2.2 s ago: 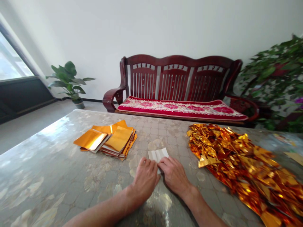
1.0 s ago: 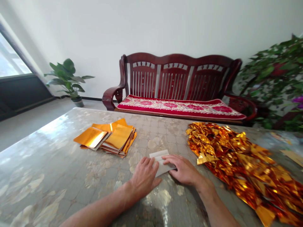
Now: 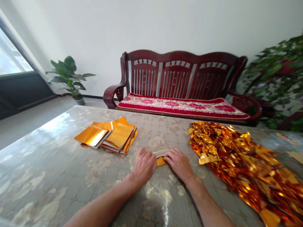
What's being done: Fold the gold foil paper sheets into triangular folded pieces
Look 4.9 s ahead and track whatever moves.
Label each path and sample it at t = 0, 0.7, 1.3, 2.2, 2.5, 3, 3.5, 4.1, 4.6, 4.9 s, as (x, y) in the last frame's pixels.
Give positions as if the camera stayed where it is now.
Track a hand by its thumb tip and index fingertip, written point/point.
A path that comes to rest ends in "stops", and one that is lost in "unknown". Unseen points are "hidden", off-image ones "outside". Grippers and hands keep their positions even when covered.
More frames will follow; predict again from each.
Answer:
left hand: (155, 158)/(154, 161) (154, 158)/(152, 160) (158, 162)/(160, 162) (160, 165)/(161, 164) (160, 167)/(163, 164) (164, 182)/(164, 166) (160, 189)/(162, 166) (159, 182)/(161, 166) (152, 174)/(158, 167) (150, 161)/(159, 160)
right hand: (165, 156)/(166, 159) (166, 156)/(165, 158) (166, 156)/(166, 152) (172, 156)/(167, 152) (171, 157)/(167, 152) (174, 156)/(171, 153) (168, 156)/(171, 146) (172, 156)/(166, 153) (165, 161)/(162, 158) (166, 156)/(160, 154)

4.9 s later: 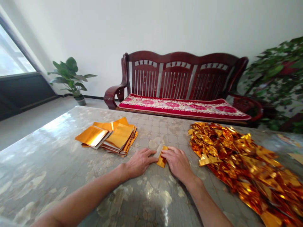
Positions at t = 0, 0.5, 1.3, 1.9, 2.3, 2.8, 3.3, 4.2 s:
left hand: (150, 162)/(159, 161) (153, 159)/(160, 159) (156, 164)/(157, 163) (157, 164)/(156, 164) (157, 165)/(157, 165) (157, 165)/(157, 164) (160, 165)/(158, 163) (147, 159)/(156, 160)
right hand: (166, 157)/(160, 155) (165, 163)/(160, 163) (164, 163)/(163, 164) (164, 162)/(163, 164) (165, 162)/(164, 165) (164, 163)/(164, 166) (164, 158)/(164, 162) (161, 157)/(161, 159)

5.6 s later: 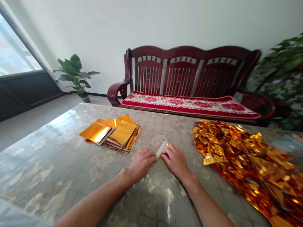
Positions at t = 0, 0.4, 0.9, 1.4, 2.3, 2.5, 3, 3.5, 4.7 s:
gold foil sheet with white backing: (162, 151) (162, 151) (163, 151) (164, 151) (164, 151) (164, 151) (166, 151) (167, 155) (168, 160)
left hand: (155, 161)/(158, 162) (153, 160)/(159, 160) (156, 164)/(159, 161) (157, 165)/(158, 163) (157, 164)/(158, 165) (159, 163)/(159, 164) (165, 159)/(163, 155) (166, 160)/(164, 159) (168, 167)/(169, 159)
right hand: (162, 154)/(164, 156) (162, 154)/(164, 156) (163, 153)/(164, 156) (165, 152)/(167, 157) (168, 152)/(169, 155) (167, 153)/(169, 154) (169, 152)/(170, 153) (171, 156)/(170, 158) (172, 154)/(171, 151)

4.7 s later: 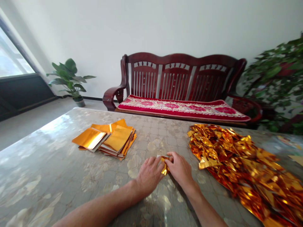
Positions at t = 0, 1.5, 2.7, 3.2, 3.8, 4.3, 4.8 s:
left hand: (164, 172)/(165, 164) (162, 173)/(163, 164) (162, 174)/(162, 164) (162, 174)/(162, 162) (162, 174)/(162, 157) (161, 173)/(162, 158) (162, 174)/(163, 161)
right hand: (168, 159)/(167, 156) (165, 162)/(163, 164) (163, 162)/(160, 163) (163, 162)/(161, 164) (169, 162)/(167, 160) (168, 162)/(167, 166) (168, 162)/(167, 168)

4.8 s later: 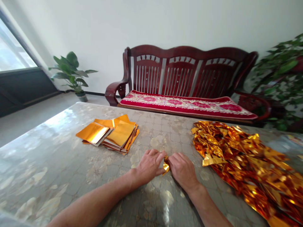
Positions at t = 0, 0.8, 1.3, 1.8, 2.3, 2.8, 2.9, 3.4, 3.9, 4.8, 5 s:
left hand: (165, 170)/(166, 157) (164, 169)/(164, 156) (165, 168)/(164, 155) (165, 168)/(164, 155) (165, 168)/(163, 156) (166, 169)/(165, 155) (165, 168)/(166, 156) (164, 168)/(164, 159) (164, 169)/(164, 159) (165, 168)/(164, 164) (165, 167)/(164, 164)
right hand: (171, 158)/(170, 164) (171, 159)/(170, 164) (170, 158)/(170, 163) (170, 159)/(169, 164) (170, 160)/(168, 164) (171, 160)/(169, 165) (171, 160)/(168, 165) (173, 157)/(167, 155) (168, 156)/(164, 154) (170, 157)/(168, 149) (173, 156)/(168, 149)

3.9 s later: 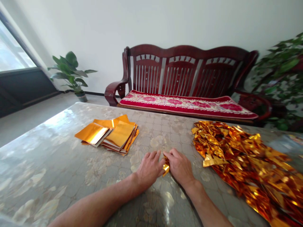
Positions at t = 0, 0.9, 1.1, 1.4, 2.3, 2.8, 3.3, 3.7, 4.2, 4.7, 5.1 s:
gold foil sheet with white backing: (166, 165) (167, 165) (168, 165) (166, 161) (161, 161) (162, 160) (161, 162) (162, 163) (161, 162) (163, 167) (164, 166)
left hand: (164, 170)/(164, 160) (165, 168)/(164, 164) (165, 168)/(164, 165) (167, 171)/(168, 168) (155, 159)/(156, 159) (155, 159)/(155, 153) (155, 156)/(154, 157) (156, 162)/(154, 162) (158, 159)/(154, 159) (159, 166)/(155, 161) (162, 168)/(158, 167)
right hand: (168, 157)/(164, 155) (171, 157)/(168, 149) (173, 157)/(168, 150) (174, 160)/(166, 162) (167, 160)/(166, 159) (167, 160)/(167, 155) (168, 158)/(167, 160) (168, 159)/(166, 161) (168, 158)/(169, 163) stops

